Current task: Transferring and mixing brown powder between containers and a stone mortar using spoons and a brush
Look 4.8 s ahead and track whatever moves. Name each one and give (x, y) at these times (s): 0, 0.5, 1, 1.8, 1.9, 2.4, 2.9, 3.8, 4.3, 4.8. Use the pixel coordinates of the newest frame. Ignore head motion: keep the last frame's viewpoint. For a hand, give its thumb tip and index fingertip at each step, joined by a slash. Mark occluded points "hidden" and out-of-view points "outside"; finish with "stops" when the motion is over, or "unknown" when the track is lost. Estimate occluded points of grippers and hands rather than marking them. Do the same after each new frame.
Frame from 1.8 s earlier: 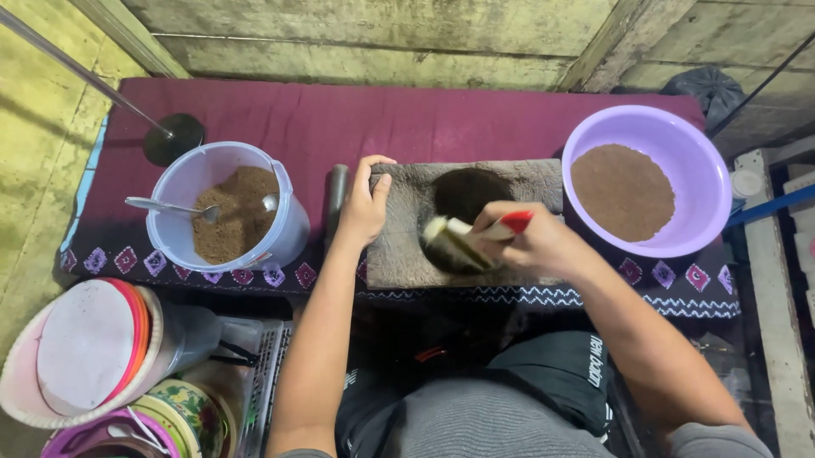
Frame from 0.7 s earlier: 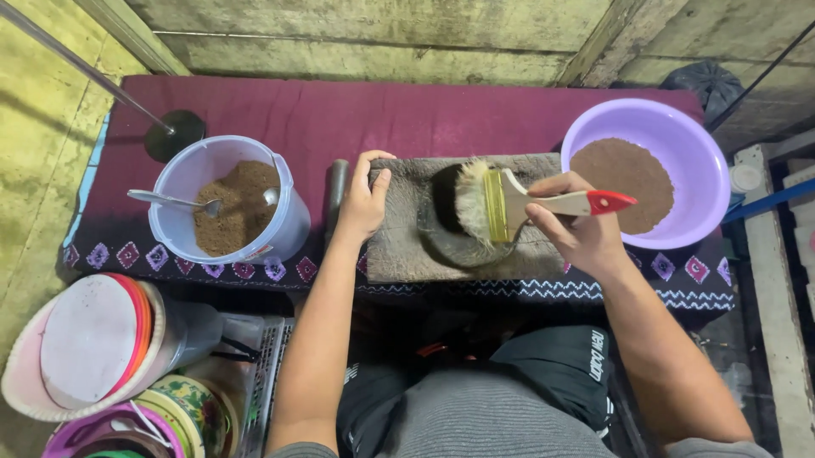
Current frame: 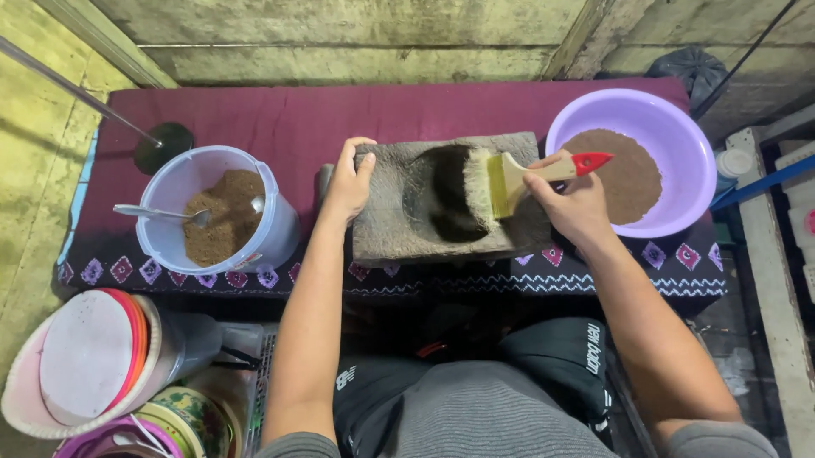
paintbrush with red-tipped handle: (520, 181) (538, 169) (686, 253) (697, 269) stops
rectangular stone mortar: (448, 200) (450, 199) (440, 205) (421, 209) (422, 208) (447, 203) stops
dark metal pestle: (323, 186) (323, 186) (323, 186) (323, 186) (323, 186) (323, 186) (323, 186) (332, 220) (327, 225) (315, 231)
left hand: (368, 157)/(373, 145) (369, 158)/(374, 144) (367, 157)/(371, 139) (362, 161)/(365, 144) (363, 161)/(366, 146) (355, 250)/(347, 218) (368, 246)/(353, 209) (344, 273)/(323, 247) (338, 266)/(321, 244) (285, 258)/(297, 245)
right hand: (527, 176)/(533, 163) (545, 163)/(545, 154) (733, 249)/(710, 237) (672, 295)/(670, 270) (678, 298)/(678, 270) (587, 259)/(585, 240) (534, 217)/(548, 175) (530, 226)/(546, 179) stops

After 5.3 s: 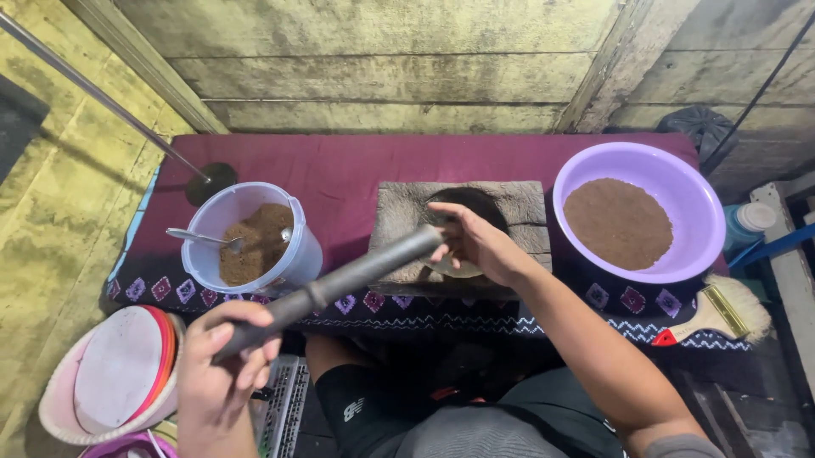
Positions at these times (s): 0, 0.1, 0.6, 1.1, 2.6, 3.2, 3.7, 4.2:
dark metal pestle: (329, 290) (347, 292) (420, 188) (447, 192) (445, 182) stops
light blue plastic bucket of powder: (250, 240) (250, 240) (250, 240) (250, 240) (257, 237) (322, 247) (315, 247) (313, 247)
metal spoon: (288, 234) (288, 234) (288, 234) (288, 234) (288, 234) (288, 234) (315, 206) hidden
metal spoon: (205, 239) (205, 239) (205, 239) (205, 239) (205, 239) (205, 239) (275, 260) hidden
left hand: (229, 329)/(266, 321) (255, 305)/(294, 306) (373, 151)/(382, 150) (443, 123)/(437, 140) (196, 257)/(188, 256) (268, 281)/(253, 276) (253, 257)/(254, 251) (249, 248)/(246, 247)
right hand: (464, 213)/(428, 210) (457, 204)/(420, 238) (461, 240)/(463, 220) (476, 221)/(475, 207) (290, 222)/(301, 196) (357, 213)/(357, 197) (327, 209)/(329, 210) (326, 230)/(335, 230)

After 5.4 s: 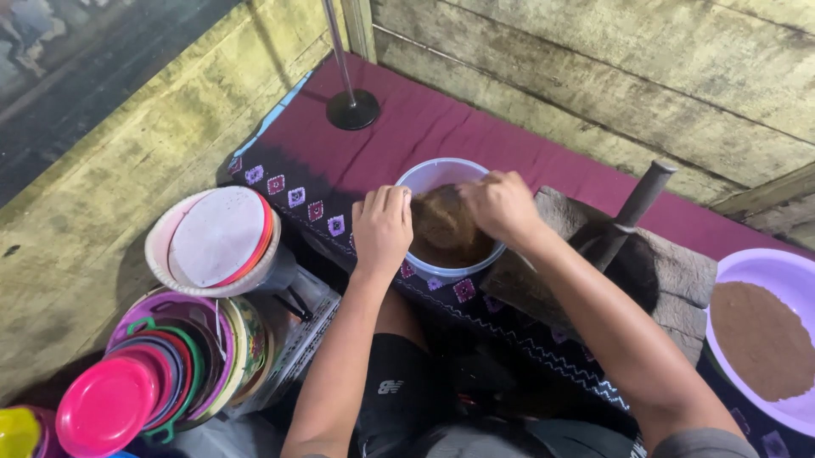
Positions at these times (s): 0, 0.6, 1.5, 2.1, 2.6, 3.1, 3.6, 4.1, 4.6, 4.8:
metal spoon: (453, 198) (452, 221) (445, 232) (464, 211) (462, 240) hidden hidden hidden (463, 230) (479, 219)
left hand: (408, 196)/(406, 195) (405, 195)/(402, 200) (404, 195)/(401, 201) (405, 196)/(401, 203) (404, 195)/(400, 201) (404, 196)/(401, 201) (405, 197)/(400, 201) (404, 197)/(402, 203) (394, 198)/(374, 175) (409, 210)/(418, 216)
right hand: (467, 194)/(473, 198) (489, 209)/(491, 208) (442, 198)/(447, 212) (484, 179)/(483, 179) (488, 216)/(489, 215) (470, 186)/(466, 184) (477, 226)/(480, 220) (484, 209)/(484, 208) (487, 204)/(485, 211) (494, 189)/(488, 196)

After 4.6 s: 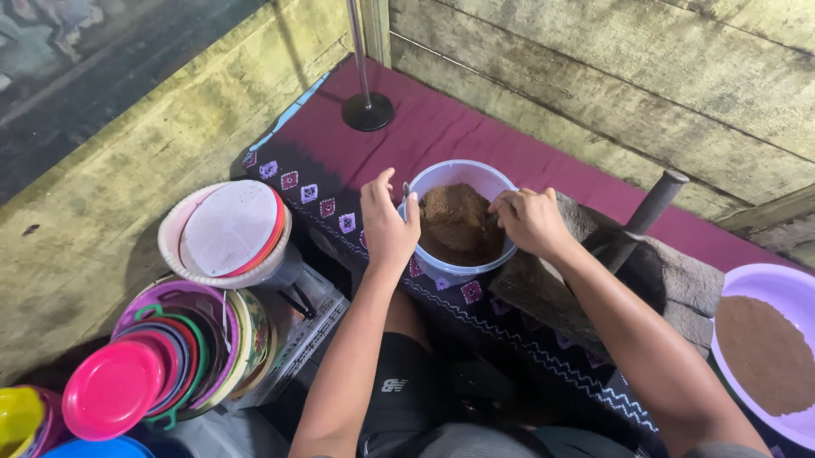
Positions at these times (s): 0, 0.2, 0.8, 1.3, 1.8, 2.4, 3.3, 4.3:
metal spoon: (492, 214) (499, 205) (501, 182) (581, 196) (683, 283) (655, 286) (679, 291) (668, 299)
left hand: (409, 195)/(391, 171) (425, 206)/(433, 212) (418, 191)/(454, 175) (480, 196)/(534, 185) (619, 245)/(632, 243) (613, 247)/(632, 246) (609, 238)/(631, 230) (607, 305)/(606, 293)
right hand: (498, 206)/(496, 213) (506, 192)/(500, 199) (524, 163)/(507, 168) (614, 164)/(597, 182) (736, 265)/(712, 272) (696, 269)/(675, 277) (706, 313)/(696, 304) (708, 316)/(692, 304)

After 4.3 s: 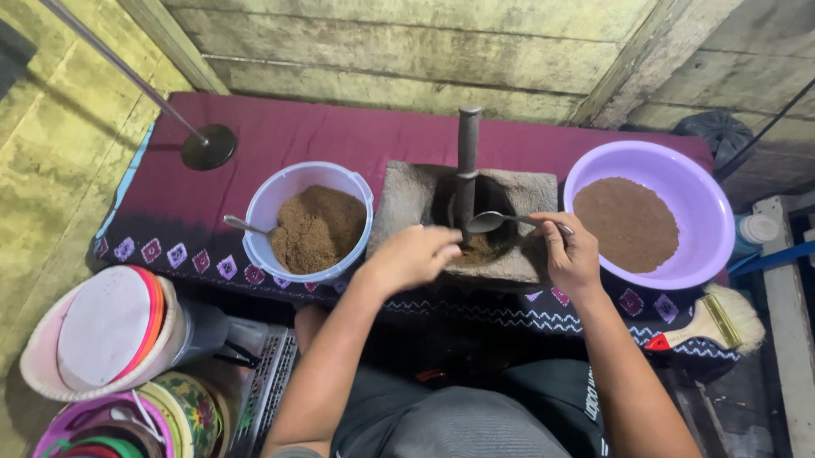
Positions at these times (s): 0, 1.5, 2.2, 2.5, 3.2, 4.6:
metal spoon: (512, 220) (343, 203) (299, 174) (315, 171) (490, 213) (506, 209)
left hand: (457, 250)/(461, 237) (247, 214)/(258, 205) (259, 214)/(279, 180) (272, 205)/(300, 173) (406, 185)/(416, 167) (413, 190)/(427, 177)
right hand: (546, 221)/(531, 216) (334, 195)/(336, 199) (313, 147)/(304, 157) (330, 144)/(319, 155) (507, 186)/(501, 194) (526, 211)/(521, 212)

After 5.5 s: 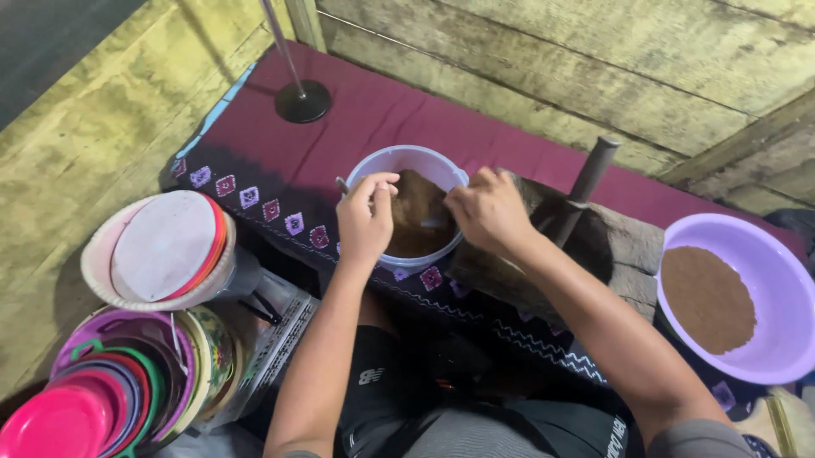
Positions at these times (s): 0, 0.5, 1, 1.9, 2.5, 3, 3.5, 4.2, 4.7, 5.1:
metal spoon: (441, 219) (446, 207) (448, 173) (536, 189) (617, 260) (601, 253) (619, 250) (611, 270) (593, 249) (457, 194)
left hand: (383, 184)/(397, 179) (378, 185)/(394, 183) (369, 175)/(385, 154) (436, 171)/(482, 165) (539, 207)/(549, 201) (539, 211)/(550, 208) (541, 212)/(551, 209) (541, 213)/(552, 210) (497, 197)/(517, 196) (360, 178)/(376, 186)
right hand: (449, 203)/(453, 201) (446, 198)/(445, 204) (465, 152)/(457, 163) (570, 162)/(559, 176) (654, 247)/(641, 251) (636, 237)/(624, 240) (660, 238)/(651, 237) (629, 283)/(618, 276) (654, 239)/(637, 234) (488, 180)/(481, 177)

